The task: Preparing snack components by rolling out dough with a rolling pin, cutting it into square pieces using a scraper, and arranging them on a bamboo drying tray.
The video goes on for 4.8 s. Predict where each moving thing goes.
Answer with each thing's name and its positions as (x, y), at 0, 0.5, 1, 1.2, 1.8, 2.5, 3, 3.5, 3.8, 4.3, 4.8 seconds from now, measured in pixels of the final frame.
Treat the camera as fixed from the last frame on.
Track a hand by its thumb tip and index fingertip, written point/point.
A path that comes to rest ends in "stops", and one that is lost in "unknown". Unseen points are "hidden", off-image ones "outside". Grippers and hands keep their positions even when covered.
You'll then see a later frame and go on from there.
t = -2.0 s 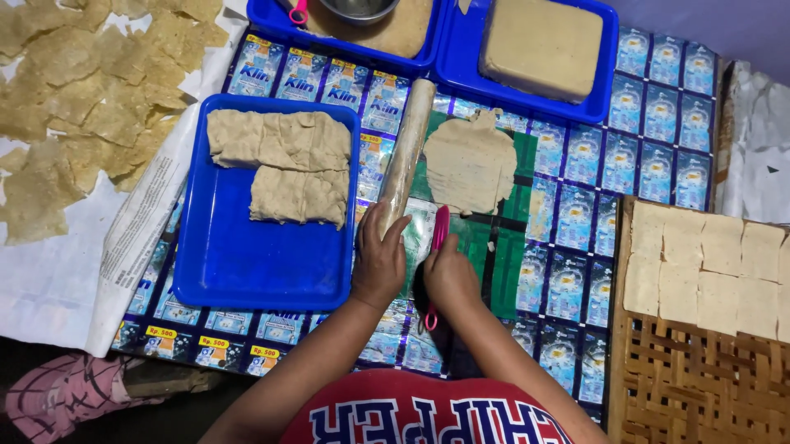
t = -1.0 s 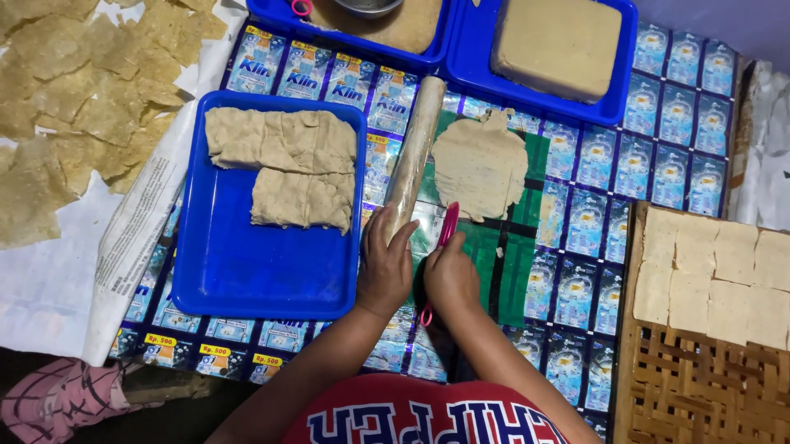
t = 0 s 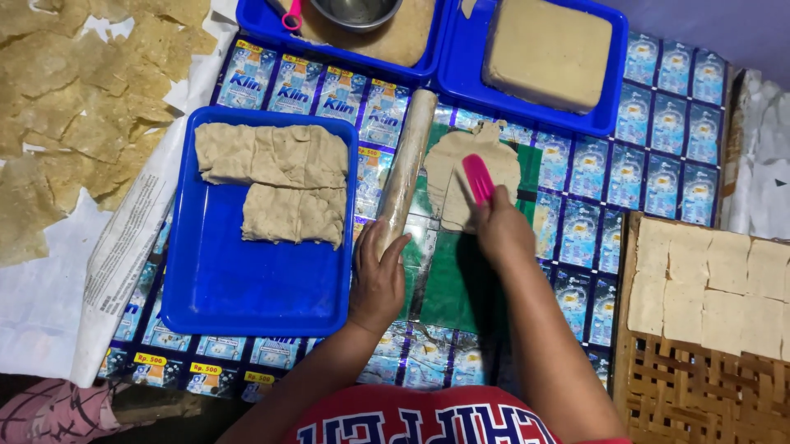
pink spatula scraper: (486, 201) (573, 214) (558, 203) (545, 198) (522, 195) (560, 201) (536, 239) (474, 245) (506, 187) (444, 264) (515, 251)
left hand: (399, 257)/(411, 235) (399, 261)/(412, 239) (397, 260)/(411, 239) (397, 259)/(410, 239) (395, 259)/(408, 238) (395, 261)/(409, 239) (393, 261)/(407, 239) (394, 259)/(408, 238) (393, 258)/(407, 237) (395, 260)/(407, 237) (450, 243)/(452, 219)
right hand: (485, 209)/(490, 206) (567, 216)/(568, 216) (551, 207)/(550, 207) (534, 201)/(536, 203) (518, 209)/(514, 192) (546, 193)/(550, 194) (535, 237)/(532, 250) (467, 243)/(474, 252) (499, 190)/(504, 191) (448, 268)/(453, 264) (507, 245)/(504, 259)

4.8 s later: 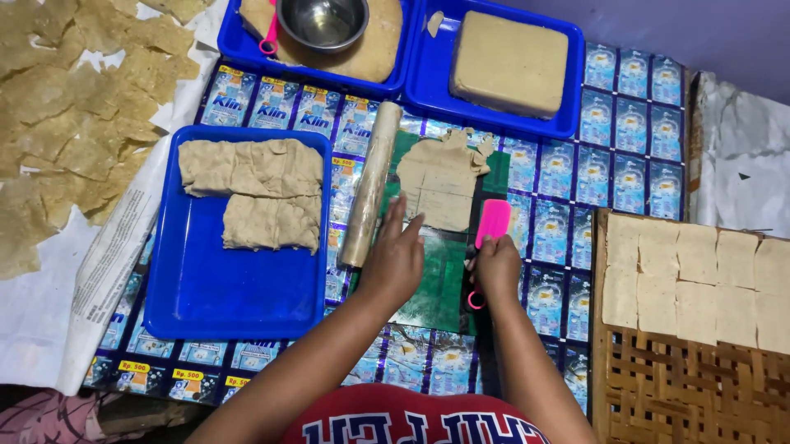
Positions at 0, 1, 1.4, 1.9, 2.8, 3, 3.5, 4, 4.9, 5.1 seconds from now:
pink spatula scraper: (488, 247) (471, 242) (483, 258) (503, 267) (503, 267) (503, 267) (503, 267) (493, 263) (429, 202) (457, 217)
flattened dough sheet: (442, 176) (442, 176) (442, 176) (442, 176) (442, 176) (442, 176) (442, 176) (442, 176) (442, 176) (452, 161)
cut rectangular dough piece: (444, 211) (443, 211) (438, 206) (523, 300) (640, 367) (637, 364) (619, 361) stops
left hand: (419, 238)/(420, 216) (436, 191)/(435, 200) (446, 203)/(444, 198) (510, 280)/(514, 270) (651, 347)/(668, 330) (650, 345)/(665, 331) (651, 334)/(662, 322) (391, 265)/(389, 238) (382, 256)/(353, 224) (381, 257)/(352, 225)
right hand: (478, 241)/(477, 255) (466, 256)/(476, 241) (482, 266)/(484, 258) (583, 306)/(553, 297) (673, 399)/(665, 386) (668, 399)/(659, 382) (677, 434)/(673, 416) (485, 300)/(492, 276) (441, 218)/(431, 198) (471, 221)/(460, 212)

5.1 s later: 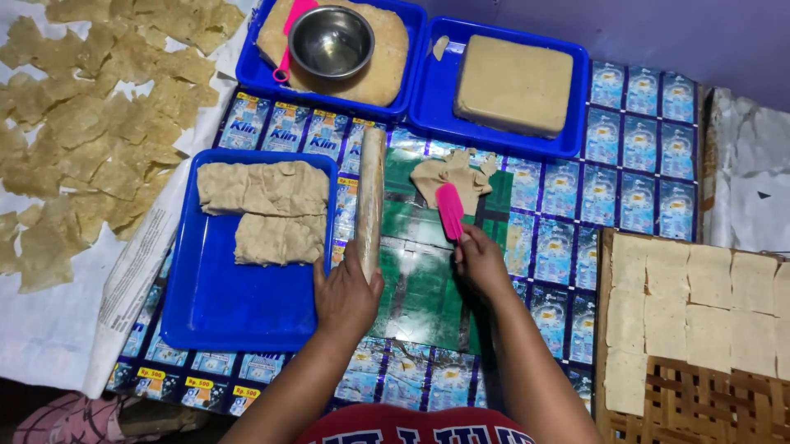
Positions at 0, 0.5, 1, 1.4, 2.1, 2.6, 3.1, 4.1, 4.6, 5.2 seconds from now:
plastic-wrapped rolling pin: (369, 205) (386, 173) (386, 173) (388, 184) (470, 202) (457, 178) (454, 179) (446, 232) (438, 238) (442, 176)
pink spatula scraper: (457, 234) (512, 211) (476, 195) (527, 248) (550, 308) stops
flattened dough sheet: (452, 180) (450, 181) (449, 197) (442, 234) stops
left hand: (378, 273)/(351, 242) (411, 204)/(420, 173) (414, 174)/(430, 168) (392, 239)/(373, 193) (434, 229)/(454, 196) (421, 161)/(410, 169) (418, 164)/(408, 167) (414, 207)/(410, 179) (405, 228)/(403, 200) (410, 133)/(397, 103)
right hand: (468, 238)/(458, 229) (512, 212)/(508, 207) (490, 190)/(477, 185) (537, 269)/(527, 239) (490, 195)/(510, 197) (489, 180)/(496, 187) (491, 175)/(495, 175) (480, 217)/(486, 187) (468, 242)/(488, 212) (489, 149)/(507, 124)

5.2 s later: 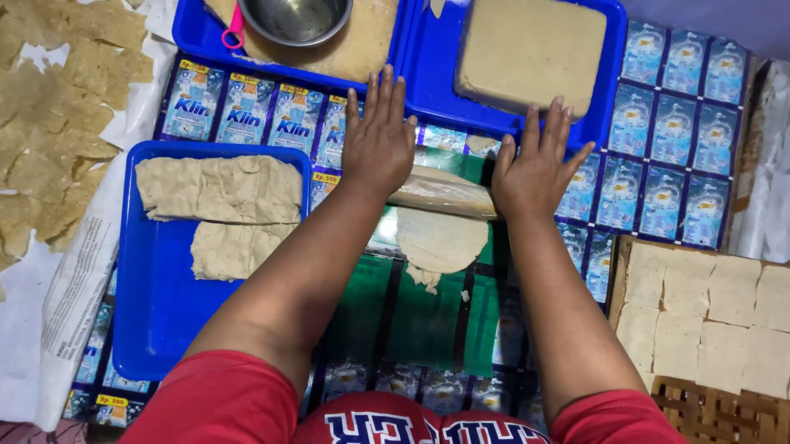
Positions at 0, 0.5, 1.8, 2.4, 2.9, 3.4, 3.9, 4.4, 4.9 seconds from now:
plastic-wrapped rolling pin: (447, 195) (456, 241) (444, 223) (439, 254) (447, 273) (442, 295) (430, 339) (430, 260) (436, 219)
left hand: (410, 122)/(395, 81) (420, 206)/(413, 165) (407, 168)/(391, 128) (402, 218)/(392, 181) (397, 249)/(394, 216) (403, 256)/(399, 214) (387, 330)/(386, 286) (399, 232)/(393, 194) (403, 160)/(382, 117)
right hand: (507, 143)/(533, 111) (506, 223)/(525, 188) (494, 189)/(516, 153) (482, 251)/(517, 221) (489, 283)/(524, 252) (491, 266)/(513, 233) (476, 330)/(500, 296) (466, 241)/(494, 206) (479, 171)/(510, 132)

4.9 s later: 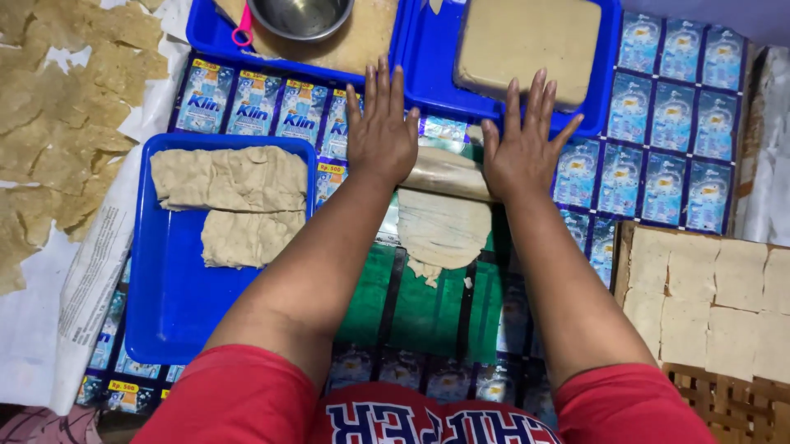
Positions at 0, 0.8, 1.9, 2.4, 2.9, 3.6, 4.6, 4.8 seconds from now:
plastic-wrapped rolling pin: (444, 175) (413, 207) (353, 226) (352, 221) (351, 223) (350, 215) stops
pink spatula scraper: (557, 273) (550, 266) (538, 246) (526, 283) (474, 297) (484, 258) (572, 223) (567, 205)
left hand: (412, 115)/(392, 73) (390, 273)/(361, 237) (385, 296)/(380, 264) (383, 296)/(379, 264) (382, 298)/(377, 266) (382, 292)/(377, 260) stops
right hand: (486, 124)/(515, 86) (544, 280)/(559, 264) (523, 262)/(549, 251) (521, 289)/(532, 291) (467, 310)/(481, 303) (475, 259)/(490, 254) (555, 230)/(559, 230) (550, 214)/(553, 213)

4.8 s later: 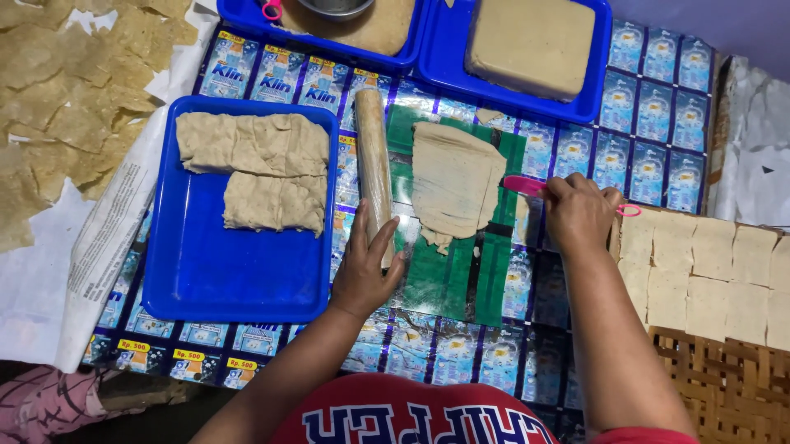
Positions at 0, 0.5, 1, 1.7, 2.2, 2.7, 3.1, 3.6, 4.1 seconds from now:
pink spatula scraper: (558, 194) (535, 186) (481, 172) (423, 290) (421, 258) (431, 210) (509, 242) (538, 242) (540, 230)
right hand: (548, 195)/(551, 194) (524, 191)/(524, 186) (472, 181)/(474, 174) (420, 280)/(433, 271) (422, 246)/(434, 240) (429, 197)/(443, 192) (505, 240)/(513, 242) (536, 246)/(536, 245) (535, 230)/(536, 233)

